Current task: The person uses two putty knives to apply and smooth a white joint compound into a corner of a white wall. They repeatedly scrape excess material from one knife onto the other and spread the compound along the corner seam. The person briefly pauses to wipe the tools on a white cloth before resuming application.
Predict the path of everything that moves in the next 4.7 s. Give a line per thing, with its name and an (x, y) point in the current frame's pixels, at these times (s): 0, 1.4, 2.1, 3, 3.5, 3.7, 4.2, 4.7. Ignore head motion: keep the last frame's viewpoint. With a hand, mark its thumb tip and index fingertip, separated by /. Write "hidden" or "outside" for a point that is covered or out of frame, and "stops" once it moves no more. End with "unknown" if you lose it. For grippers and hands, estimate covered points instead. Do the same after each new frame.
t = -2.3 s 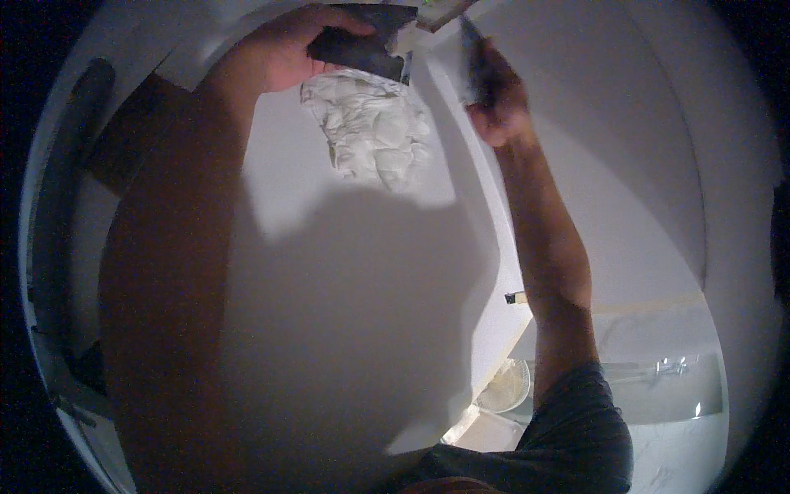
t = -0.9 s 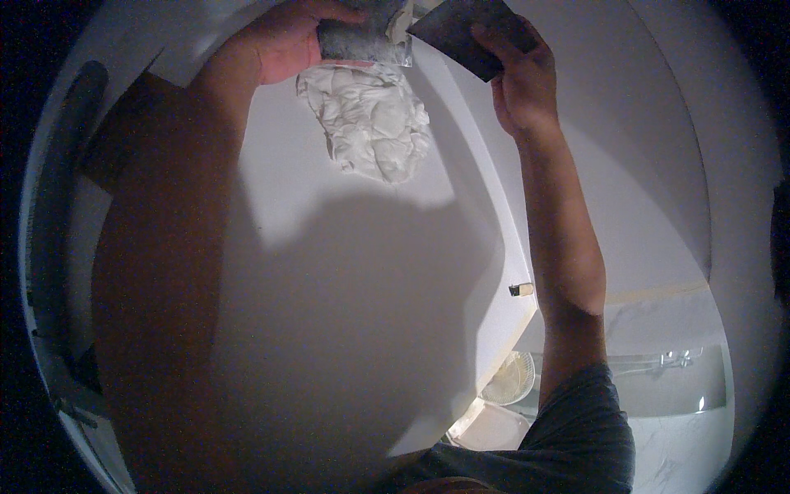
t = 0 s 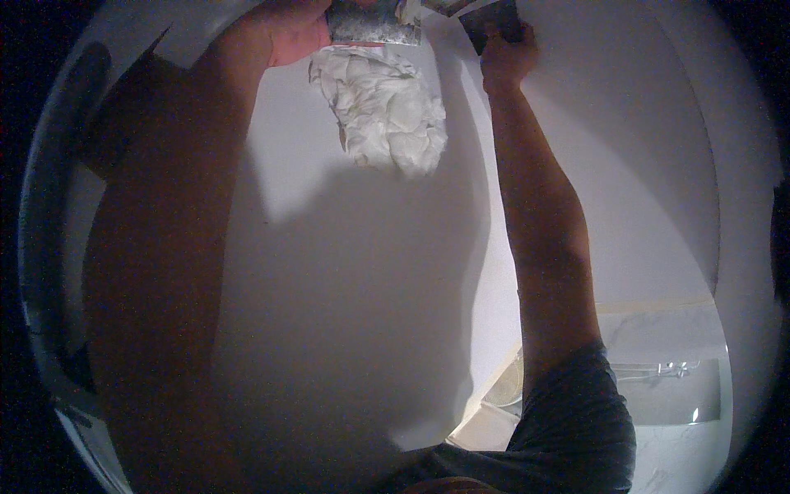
metal putty knife with a lump of compound: (374, 21) (378, 29) (387, 33) (389, 36) (397, 37) stops
left hand: outside (384, 7)/(394, 8) (390, 10)/(402, 15) (397, 11)/(407, 15) (402, 16)/(410, 17) (407, 17)/(416, 18) (400, 16)/(409, 15) (395, 14)/(405, 18)
right hand: (488, 26)/(505, 21) (461, 19)/(484, 25) (469, 27)/(493, 22) (485, 28)/(507, 23) (479, 33)/(499, 30) (479, 29)/(501, 30) (476, 35)/(497, 34) (488, 33)/(510, 29)

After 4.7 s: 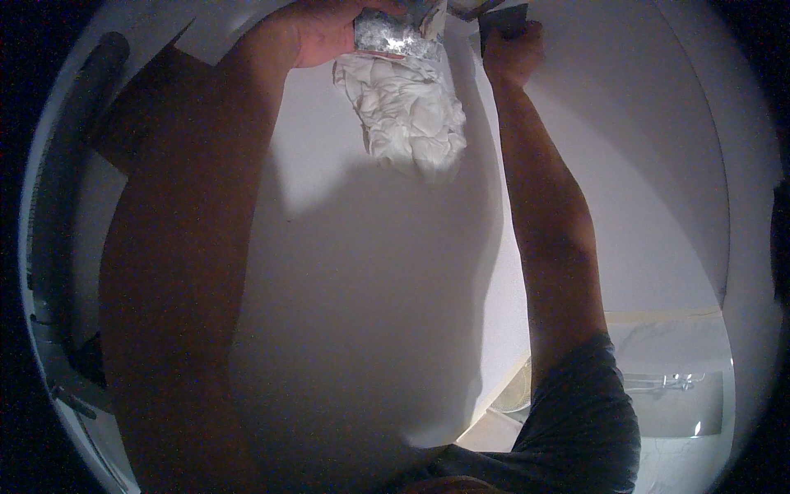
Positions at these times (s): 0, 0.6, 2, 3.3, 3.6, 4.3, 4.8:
metal putty knife with a lump of compound: (397, 30) (397, 30) (382, 29) (378, 11) (379, 3) (349, 35) (322, 50)
dark flat metal putty knife: (501, 23) (496, 28) (476, 66) (439, 38) (475, 64) (418, 36) (411, 36)
left hand: (395, 6)/(406, 11) (408, 10)/(417, 14) (369, 6)/(378, 5) outside outside (336, 27)/(358, 5) (355, 9)/(361, 21)
right hand: (492, 28)/(515, 24) (488, 37)/(510, 31) (471, 39)/(471, 39) (469, 18)/(427, 2) (473, 30)/(451, 14) (444, 82)/(453, 40) (404, 89)/(407, 39)

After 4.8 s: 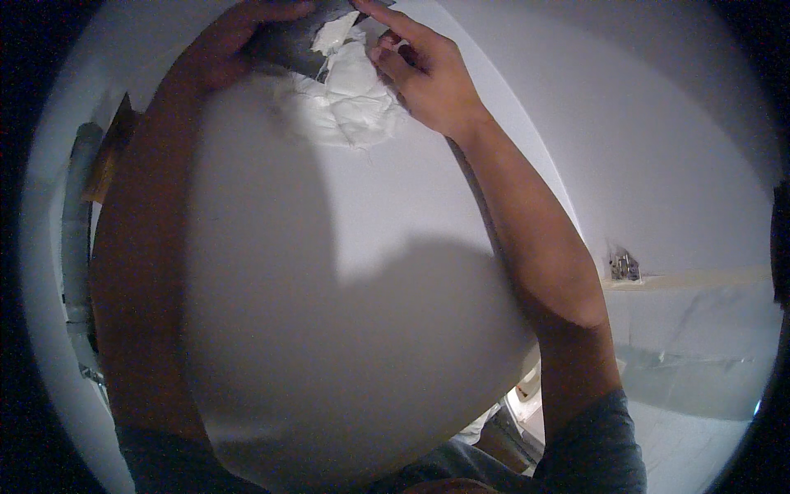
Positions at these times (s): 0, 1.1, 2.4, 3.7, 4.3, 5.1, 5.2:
metal putty knife with a lump of compound: (300, 43) (313, 20) hidden (357, 34) (355, 35) (340, 30) (337, 28)
dark flat metal putty knife: (374, 6) outside hidden (417, 12) (414, 13) (401, 7) (397, 6)
right hand: (383, 52)/(368, 10) outside outside outside outside outside outside

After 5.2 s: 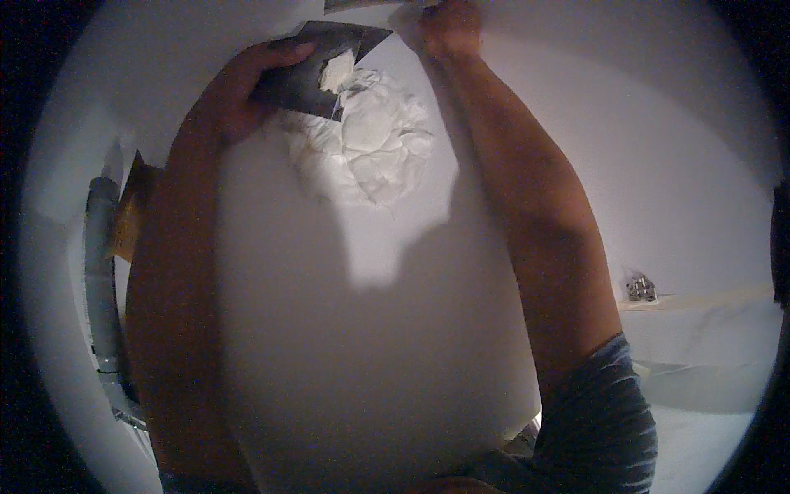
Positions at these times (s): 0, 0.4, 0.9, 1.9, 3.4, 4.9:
metal putty knife with a lump of compound: (310, 75) (312, 73) (296, 76) (300, 78) (297, 75) (301, 41)
crumpled white cloth: (363, 141) (363, 141) (363, 141) (363, 141) (363, 141) (426, 85)
left hand: (315, 49)/(331, 51) (304, 57)/(311, 47) (297, 49)/(310, 46) (309, 57)/(316, 51) (300, 57)/(311, 47) (274, 27)/(290, 22)
right hand: (418, 6)/outside (415, 4)/outside (412, 5)/outside (409, 2)/outside outside (443, 62)/(441, 17)

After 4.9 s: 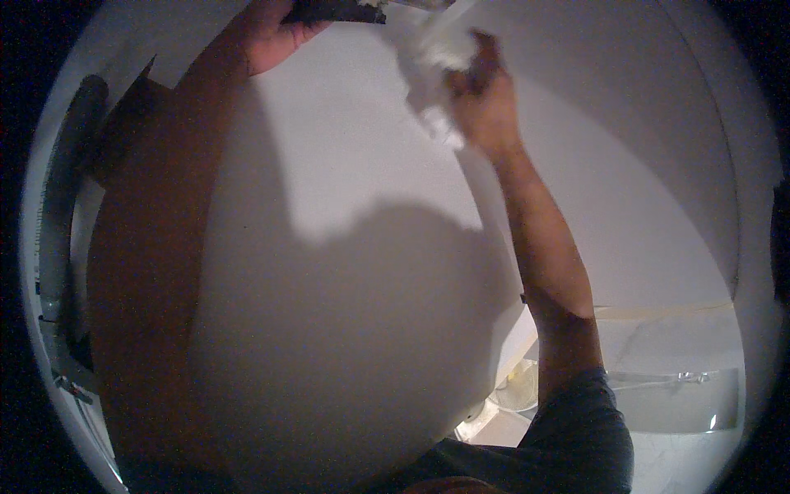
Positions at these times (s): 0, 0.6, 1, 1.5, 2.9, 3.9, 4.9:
metal putty knife with a lump of compound: (338, 10) (349, 21) (362, 22) (373, 25) (391, 53) (370, 44) (355, 27)
dark flat metal putty knife: hidden hidden hidden hidden hidden (435, 34) (419, 15)
crumpled white cloth: (438, 86) (446, 30) (467, 16) (467, 16) (434, 103) stops
left hand: outside outside outside outside (397, 19)/(410, 22) (378, 11)/(392, 11) outside
right hand: (454, 72)/(468, 36) (456, 0)/outside (457, 28)/(466, 12) (464, 32)/(471, 12) (464, 90)/(448, 51) (483, 47)/(499, 6) (465, 38)/outside

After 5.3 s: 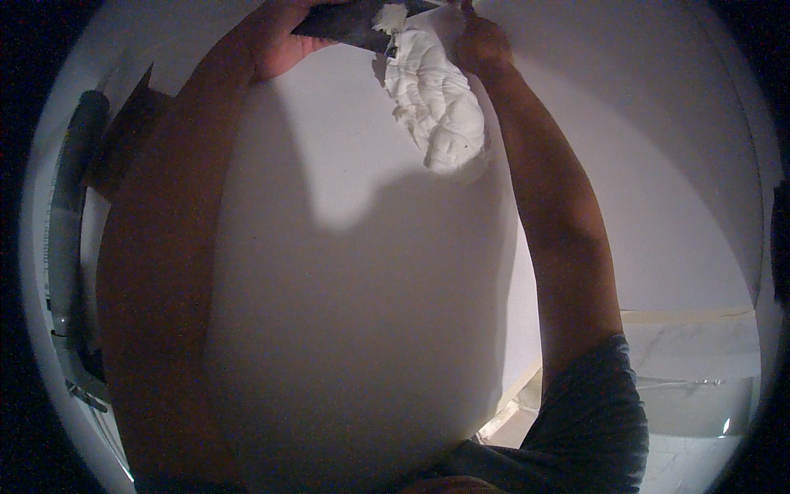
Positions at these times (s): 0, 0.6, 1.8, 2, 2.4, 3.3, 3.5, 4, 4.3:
metal putty knife with a lump of compound: (353, 23) (353, 25) (334, 27) (321, 18) (310, 4) (355, 15) (355, 14) (353, 10) (356, 3)
dark flat metal putty knife: (420, 7) (420, 9) (402, 11) (392, 0) outside (421, 5) (422, 4) stops
left hand: outside outside (307, 41)/(342, 6) (313, 25)/(326, 3) (292, 10)/outside (329, 19)/outside (325, 15)/outside (318, 20)/outside (325, 15)/outside
right hand: (465, 39)/(472, 1) (463, 43)/outside (459, 13)/outside (456, 12)/outside (411, 56)/(407, 36) (472, 16)/outside (463, 19)/outside (458, 11)/outside (440, 25)/outside

